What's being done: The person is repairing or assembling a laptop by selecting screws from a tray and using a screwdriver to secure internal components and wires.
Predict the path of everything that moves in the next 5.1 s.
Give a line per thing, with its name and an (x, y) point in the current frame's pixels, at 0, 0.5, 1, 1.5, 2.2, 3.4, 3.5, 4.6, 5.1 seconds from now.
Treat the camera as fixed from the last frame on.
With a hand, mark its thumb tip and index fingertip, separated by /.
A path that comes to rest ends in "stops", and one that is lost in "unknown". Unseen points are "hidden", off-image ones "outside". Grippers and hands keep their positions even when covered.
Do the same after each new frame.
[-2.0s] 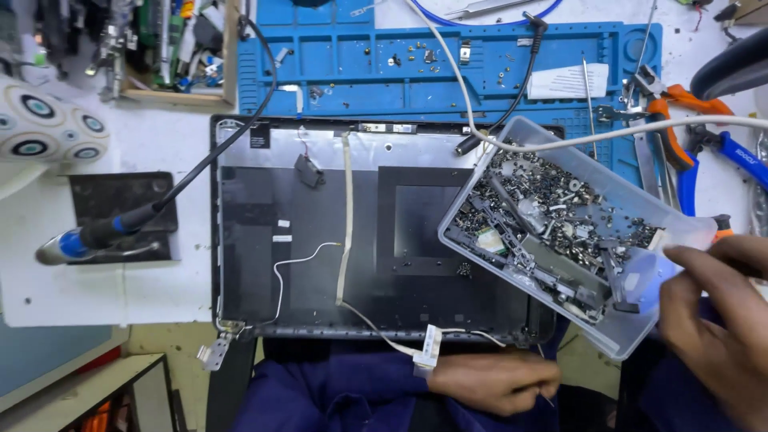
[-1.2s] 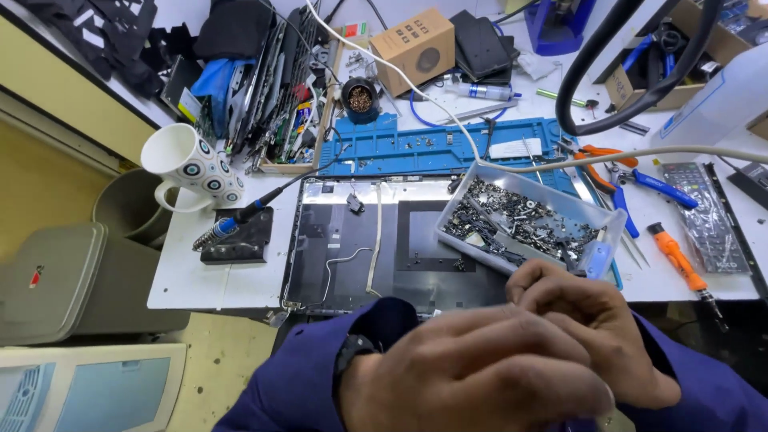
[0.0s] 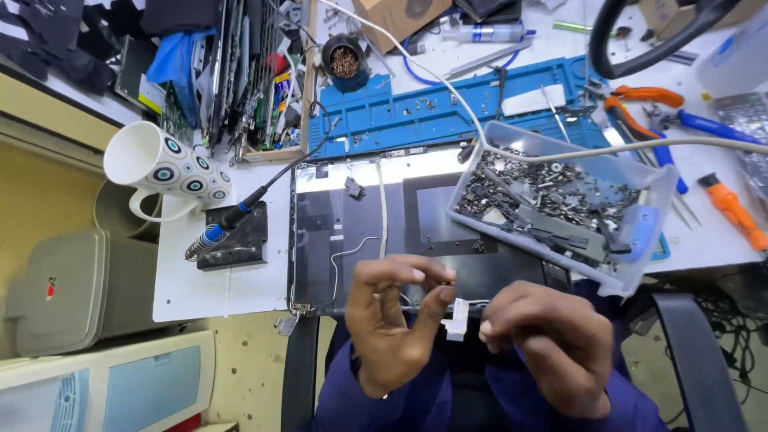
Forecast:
tiny screw with brass insert: (450, 282) (470, 281) (478, 291) (473, 294) (461, 269) hidden hidden hidden hidden
left hand: (448, 287)/(413, 279) (466, 272)/(435, 266) (481, 286)/(449, 281) (465, 285)/(449, 288) (452, 277)/(450, 272) (459, 275)/(469, 276) (457, 274)/(468, 274) (452, 279)/(452, 283) (430, 285)/(428, 280)
right hand: (519, 331)/(492, 337) (476, 305)/(468, 294) (481, 308)/(476, 307) (477, 307)/(473, 305) (467, 284)/(473, 283) (511, 241)/(461, 230) (512, 244)/(463, 229) (453, 336)/(441, 265) (419, 365)/(402, 295)

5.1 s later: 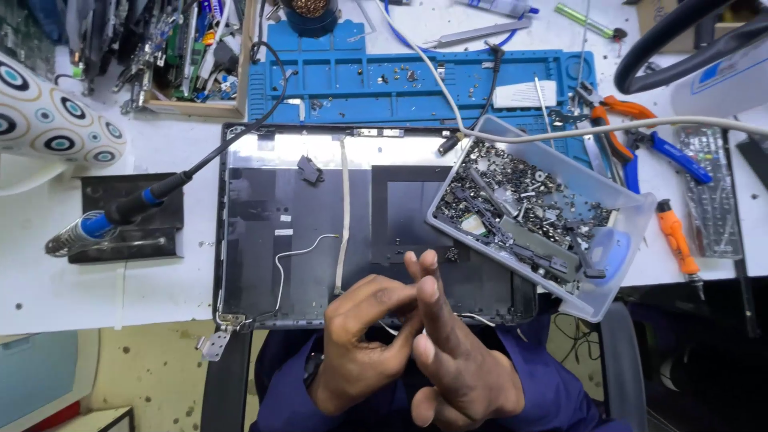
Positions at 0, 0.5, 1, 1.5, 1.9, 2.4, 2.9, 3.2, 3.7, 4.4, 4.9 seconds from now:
clear plastic tray of screws: (538, 216) (538, 216) (531, 206) (638, 216) (722, 204) (705, 199) (705, 199) (705, 199) (705, 199) hidden hidden
long red-handled screwdriver: (544, 108) (544, 108) (544, 108) (544, 108) (544, 108) (544, 108) (549, 161) (553, 157) (597, 212) (567, 297) (553, 264)
left hand: (424, 304)/(427, 302) (409, 307)/(414, 311) (397, 303)/(404, 310) (392, 305)/(399, 313) (407, 303)/(416, 311) (424, 303)/(432, 309) (419, 311)/(426, 317) (419, 310)/(429, 318) (415, 291)/(425, 296) (420, 274)/(418, 274) (426, 269)/(426, 268)
right hand: (423, 413)/(420, 339) (468, 319)/(490, 270) (508, 266)/(518, 264) (602, 277)/(617, 280) (671, 230)/(697, 235) (653, 216)/(678, 205) (556, 190)/(559, 170) (563, 186)/(561, 169) (591, 235)/(608, 228) (590, 310)/(574, 307) (579, 271)/(573, 256)

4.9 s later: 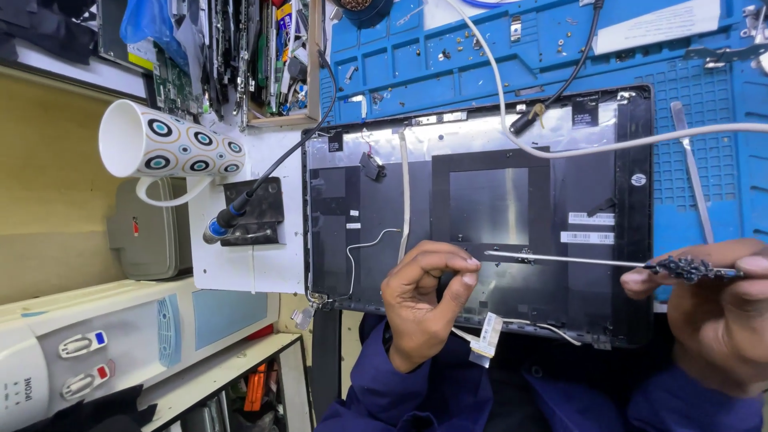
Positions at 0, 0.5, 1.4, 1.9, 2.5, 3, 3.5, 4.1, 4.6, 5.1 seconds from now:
long red-handled screwdriver: (689, 269) (680, 274) (666, 279) (668, 280) (667, 278) (666, 278) (674, 283) (670, 286) (650, 287) (689, 287)
left hand: (474, 271)/(471, 270) (476, 273)/(472, 269) (479, 270)/(477, 269) (480, 271)/(477, 270) (479, 270)/(476, 268) (481, 270)/(478, 269) (482, 274)/(460, 244) (487, 277)/(479, 275) (485, 277)/(466, 257) (471, 279)/(460, 269)
right hand: (747, 280)/(736, 258) (743, 274)/(722, 266) (735, 283)/(709, 272) (734, 282)/(712, 273) (733, 287)/(713, 272) (725, 290)/(715, 279) (695, 274)/(729, 281) (752, 291)/(726, 282) (732, 287)/(714, 276) (765, 283)/(740, 274)

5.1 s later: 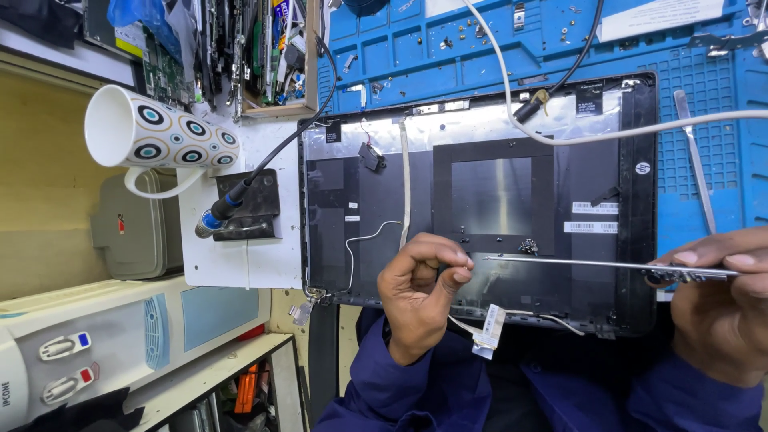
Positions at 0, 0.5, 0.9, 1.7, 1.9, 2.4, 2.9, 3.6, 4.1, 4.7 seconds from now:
long red-handled screwdriver: (684, 274) (683, 279) (680, 282) (677, 284) (677, 283) (670, 285) (674, 284) (676, 284) (682, 288) (691, 288)
left hand: (469, 269)/(458, 259) (475, 264)/(470, 260) (475, 265)/(466, 263) (478, 268)/(470, 263) (477, 267)/(468, 264) (480, 269)/(459, 258) (479, 268)/(463, 262) (480, 270)/(460, 256) (484, 270)/(459, 257) (487, 272)/(460, 259)
right hand: (754, 270)/(731, 262) (753, 279)/(730, 266) (749, 280)/(727, 268) (751, 282)/(728, 271) (751, 287)/(727, 271) (748, 289)/(722, 275) (744, 285)/(718, 272) (744, 284)/(720, 269) (731, 296)/(721, 271) (750, 295)/(728, 279)

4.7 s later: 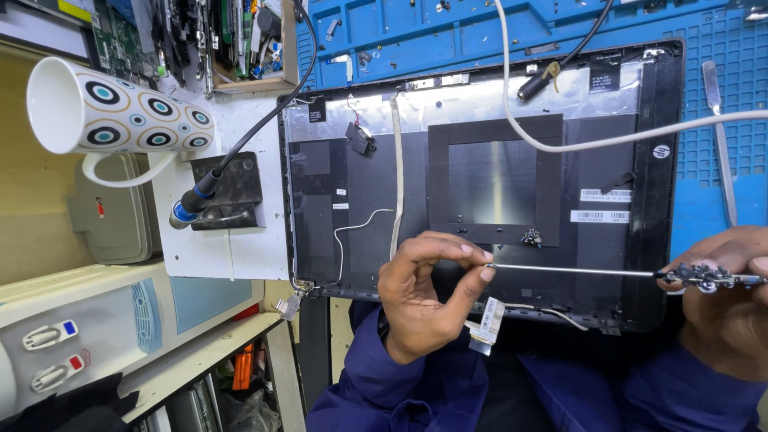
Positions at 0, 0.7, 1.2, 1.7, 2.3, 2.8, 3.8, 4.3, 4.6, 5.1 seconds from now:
long red-handled screwdriver: (706, 277) (705, 281) (712, 278) (718, 270) (709, 254) (694, 261) (705, 246) (714, 243) (699, 236) (686, 243)
tiny screw with brass insert: (490, 265) (489, 262) (489, 263) (492, 263) (494, 260) (474, 269) (475, 277) (479, 267) stops
left hand: (492, 268)/(463, 255) (489, 262)/(478, 260) (491, 264)/(465, 257) (495, 266)/(465, 262) (489, 263)/(487, 260) (478, 271)/(469, 268) (483, 273)/(467, 273) (483, 269)/(468, 272) (482, 271)/(467, 267) (481, 266)/(469, 265)
right hand: outside/(747, 268) outside/(753, 264) (762, 284)/(736, 262) outside/(718, 278) outside/(745, 243) outside outside outside outside outside

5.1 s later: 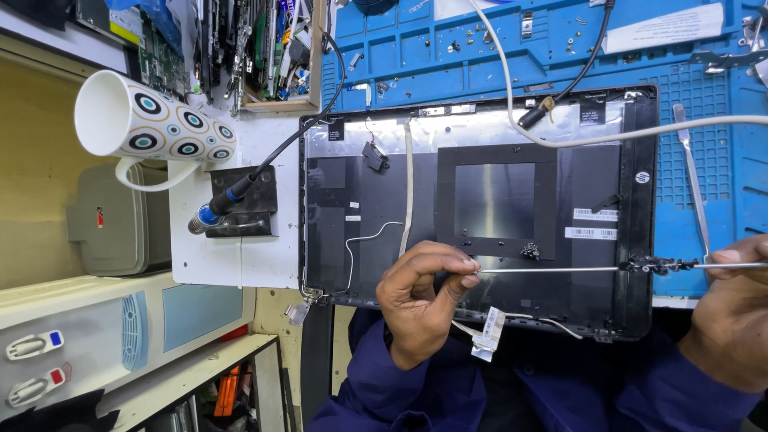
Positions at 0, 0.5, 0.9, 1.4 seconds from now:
long red-handled screwdriver: (660, 265) (657, 265) (656, 264) (642, 261)
right hand: outside/(765, 245) outside/(763, 244) outside/(758, 247) outside/(737, 241)

